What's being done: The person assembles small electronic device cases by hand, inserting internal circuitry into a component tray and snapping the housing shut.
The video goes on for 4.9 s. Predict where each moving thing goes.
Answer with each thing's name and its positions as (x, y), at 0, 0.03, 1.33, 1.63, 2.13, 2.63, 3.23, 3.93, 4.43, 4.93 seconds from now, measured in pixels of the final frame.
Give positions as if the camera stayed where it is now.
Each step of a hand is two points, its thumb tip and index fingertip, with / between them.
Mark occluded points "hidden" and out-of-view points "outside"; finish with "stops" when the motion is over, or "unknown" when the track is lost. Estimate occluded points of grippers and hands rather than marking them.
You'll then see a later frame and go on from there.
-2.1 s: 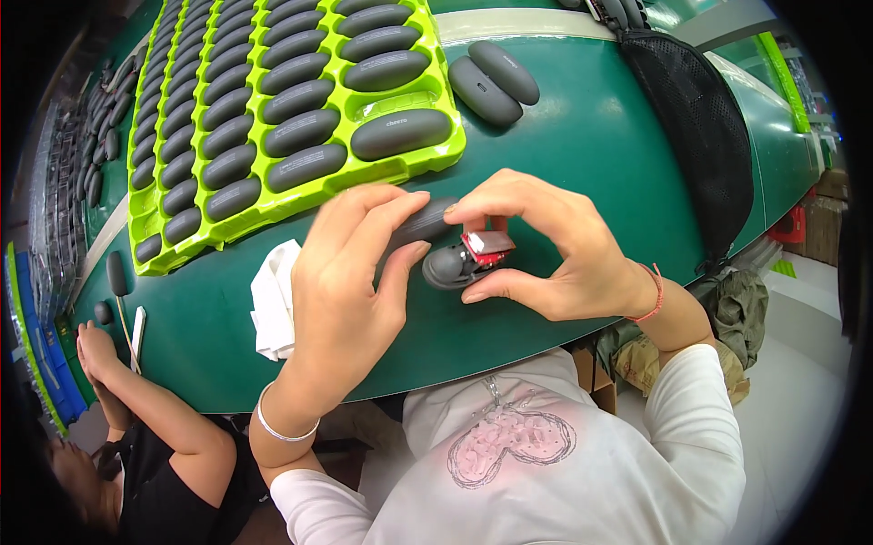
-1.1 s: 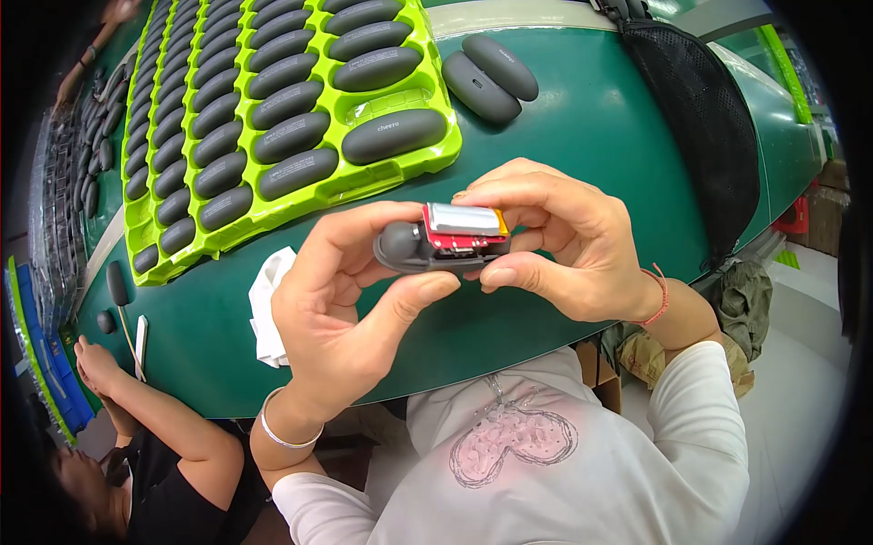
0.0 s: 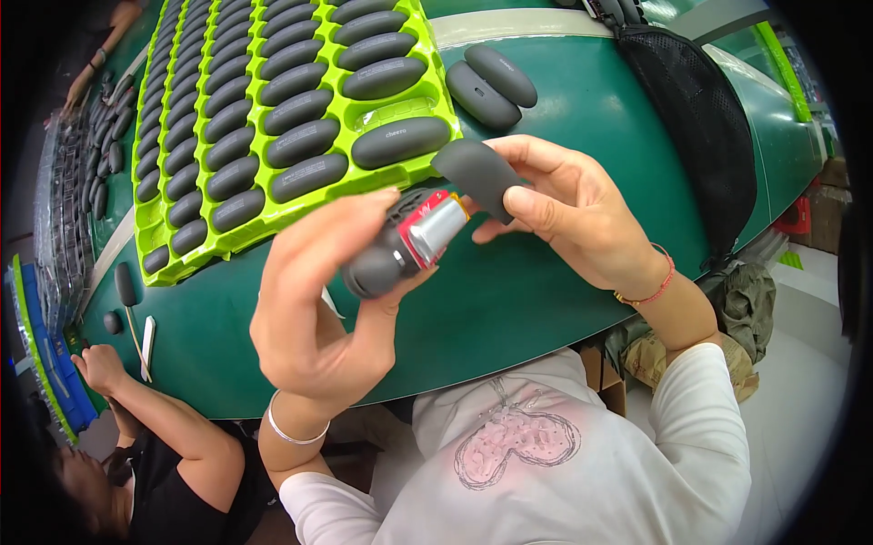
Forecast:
grey earbud case body with lid, red circuit board and battery: (405, 243) (414, 243) (389, 230) (393, 223) (411, 235) (426, 245) (413, 231) (417, 229) (424, 233) (429, 228)
grey hollow case bottom shell: (480, 177) (483, 178) (486, 208) (487, 205) (483, 205) (493, 216) (464, 223) (465, 233) (465, 242) (470, 234)
left hand: (409, 259)/(377, 207) (405, 257)/(381, 218) (407, 263)/(352, 181) (399, 260)/(350, 176) (402, 258)/(377, 176) (404, 243)/(412, 189) (423, 248)/(406, 177) (431, 260)/(404, 177) (431, 265)/(412, 186) (443, 260)/(419, 177)
right hand: (508, 201)/(467, 154) (514, 195)/(468, 155) (516, 221)/(455, 163) (518, 216)/(457, 158) (510, 215)/(455, 155) (500, 244)/(486, 193) (483, 290)/(446, 216) (482, 296)/(445, 209) (480, 286)/(436, 220) (477, 295)/(451, 203)

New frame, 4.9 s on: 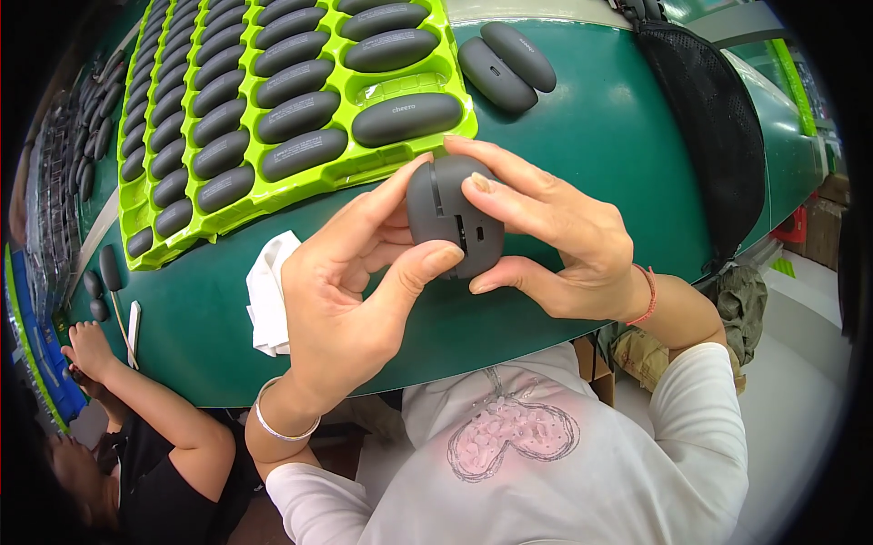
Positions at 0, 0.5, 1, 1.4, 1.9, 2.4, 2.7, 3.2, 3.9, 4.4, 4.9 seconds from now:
grey earbud case body with lid, red circuit board and battery: (434, 215) (433, 215) (450, 236) (471, 212) (479, 222) (487, 229) (489, 227) (489, 232) (496, 233) (484, 234) (481, 233)
grey hollow case bottom shell: (479, 225) (475, 223) (490, 258) (487, 250) (493, 260) (502, 267) (500, 264) (491, 277) (503, 266) (491, 275) (487, 270)
left hand: (448, 251)/(425, 159) (443, 249)/(424, 169) (448, 265)/(432, 198) (483, 289)/(451, 175) (457, 269)/(458, 196) (476, 283)/(470, 204) (481, 281)/(470, 201) (489, 299)/(460, 200) (459, 263)/(467, 229) (481, 302)/(456, 194) (479, 288)/(456, 196)
right hand: (481, 289)/(462, 190) (476, 295)/(462, 178) (498, 292)/(460, 169) (500, 281)/(491, 162) (492, 277)/(485, 175) (568, 176)/(484, 193) (521, 228)/(485, 182) (558, 186)/(480, 197) (531, 256)/(479, 199) (513, 335)/(473, 174) (487, 317)/(474, 187)

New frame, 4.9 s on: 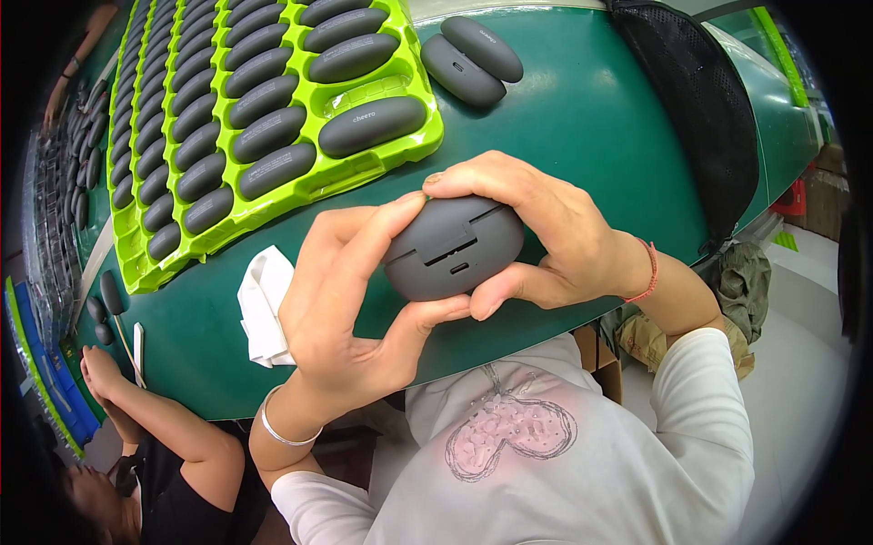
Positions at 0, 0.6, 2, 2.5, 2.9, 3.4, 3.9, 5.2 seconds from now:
grey earbud case body with lid, red circuit board and battery: (452, 234) (472, 256) (455, 184) (451, 207) (458, 239) (447, 221) stops
grey hollow case bottom shell: (460, 271) (477, 287) (483, 230) (476, 243) (470, 253) (464, 265) (468, 273) hidden
left hand: (458, 289)/(419, 200) (470, 299)/(439, 232) (421, 259)/(380, 189) (423, 246)/(424, 203) (427, 255)/(437, 218) (378, 251)/(424, 229) (377, 261)/(430, 238) (322, 244)/(388, 198)
right hand: (466, 318)/(439, 189) (468, 324)/(465, 217) (482, 245)/(444, 172) (486, 204)/(448, 189) (500, 232)/(450, 194) (470, 283)/(427, 200) (464, 300)/(438, 215) (466, 294)/(446, 232)

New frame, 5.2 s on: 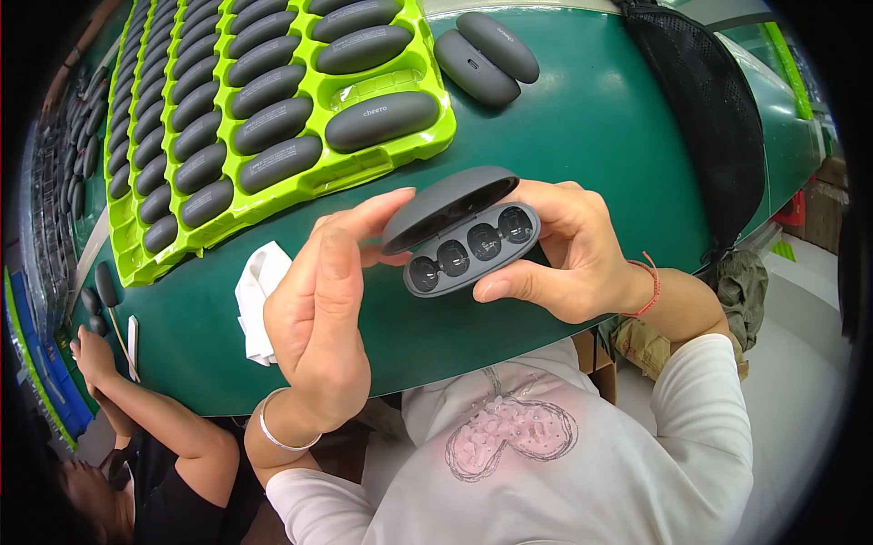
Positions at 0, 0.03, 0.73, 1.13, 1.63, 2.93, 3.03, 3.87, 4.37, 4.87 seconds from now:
grey earbud case body with lid, red circuit board and battery: (460, 229) (460, 229) (473, 233) (465, 226) (466, 226) (385, 204) stops
grey hollow case bottom shell: hidden hidden (475, 259) (478, 251) (469, 251) (379, 221) stops
grey hollow case bottom shell: (363, 49) (363, 49) (363, 49) (363, 49) (363, 49) (358, 52) (388, 121) (483, 165) (451, 121) (496, 95)
left hand: (330, 244)/(398, 196) (328, 245)/(397, 197) (385, 253)/(405, 187) (442, 262)/(432, 205) (400, 247)/(398, 181) (358, 79)/(345, 49) (364, 141)/(366, 91) (416, 247)/(393, 227) (446, 263)/(439, 257) (445, 262)/(437, 264)
right hand: (475, 299)/(457, 234) (475, 298)/(456, 232) (473, 281)/(461, 236) (526, 186)/(466, 235) (490, 226)/(462, 199) (460, 196)/(473, 167) (484, 169)/(494, 150) (526, 147)/(488, 111) (513, 107)/(466, 80) (546, 81)/(494, 61)

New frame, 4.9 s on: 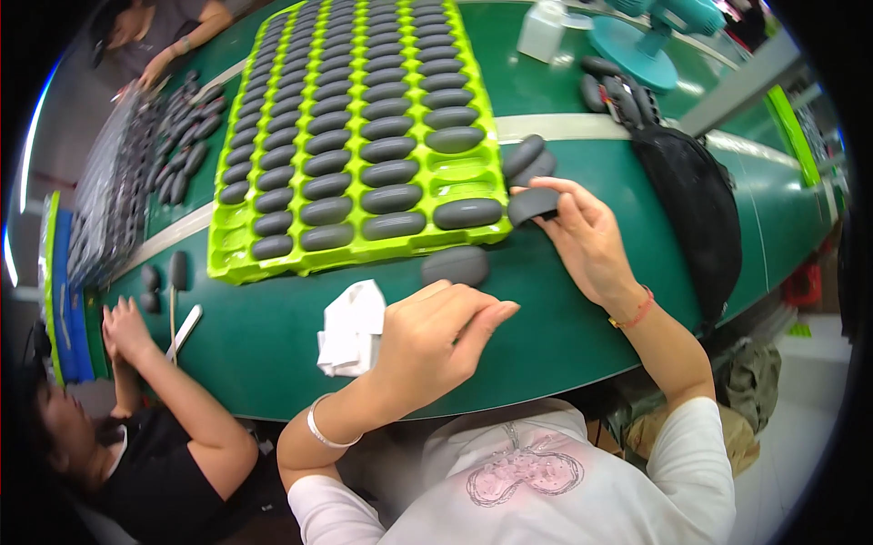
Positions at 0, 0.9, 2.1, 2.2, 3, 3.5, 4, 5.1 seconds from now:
grey hollow case bottom shell: (533, 206) (533, 226) (528, 216) (527, 219) (515, 269) (515, 259) (512, 280) (536, 265)
grey earbud case body with lid and red circuit board: hidden hidden hidden hidden (431, 269) (438, 251) (438, 251) (433, 267)
grey earbud case body with lid and red circuit board: hidden hidden hidden hidden (446, 312) (480, 315) stops
left hand: (494, 302)/(489, 303) (208, 153)/(182, 151) (179, 159)/(168, 169) (169, 151)/(166, 164) (440, 327)/(442, 292) (423, 275)/(425, 258) (487, 316)/(476, 266) (428, 284)/(412, 250)
right hand: (563, 197)/(534, 183) (560, 211)/(536, 205) (556, 196)/(526, 195) (556, 196)/(525, 196) (539, 244)/(508, 246) (546, 241)/(513, 233) (528, 300)/(514, 249) (527, 275)/(524, 246)

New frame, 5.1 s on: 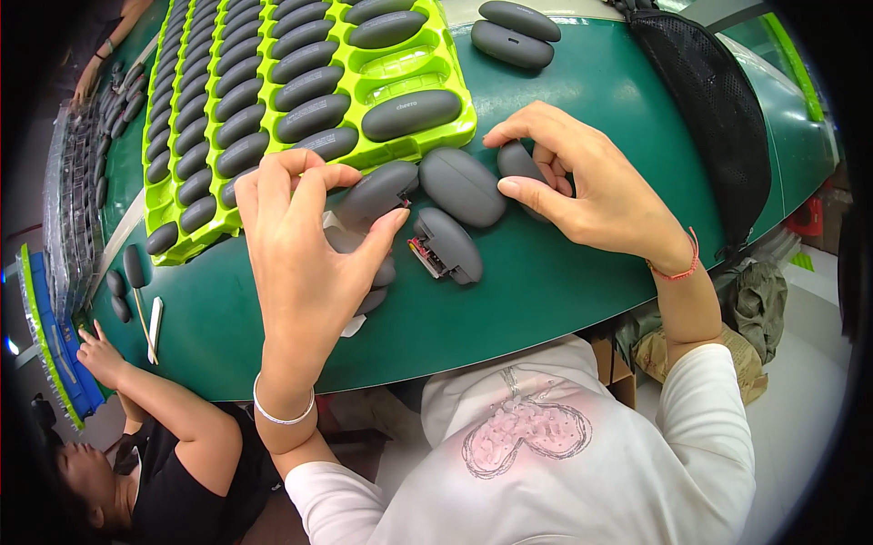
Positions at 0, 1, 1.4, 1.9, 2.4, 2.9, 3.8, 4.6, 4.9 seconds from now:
grey hollow case bottom shell: (521, 174) (537, 148) stops
grey earbud case body with lid and red circuit board: (378, 195) (473, 253) (477, 234) (469, 246) (462, 268) (465, 269) (464, 274) (479, 234) (472, 257)
left hand: (379, 218)/(346, 178) (419, 247)/(408, 188) (462, 279)/(435, 197) (431, 281)/(414, 192) (411, 293)/(405, 203) (393, 263)/(410, 214) (421, 284)/(427, 232) (458, 294)/(437, 217) (473, 310)/(458, 235)
right hand: (510, 190)/(502, 150) (497, 277)/(467, 227) (505, 268)/(499, 217) (507, 266)/(488, 223) (501, 290)/(481, 251) (506, 304)/(494, 262) (504, 292)/(486, 261) (512, 262)/(502, 205) (506, 288)/(493, 224)

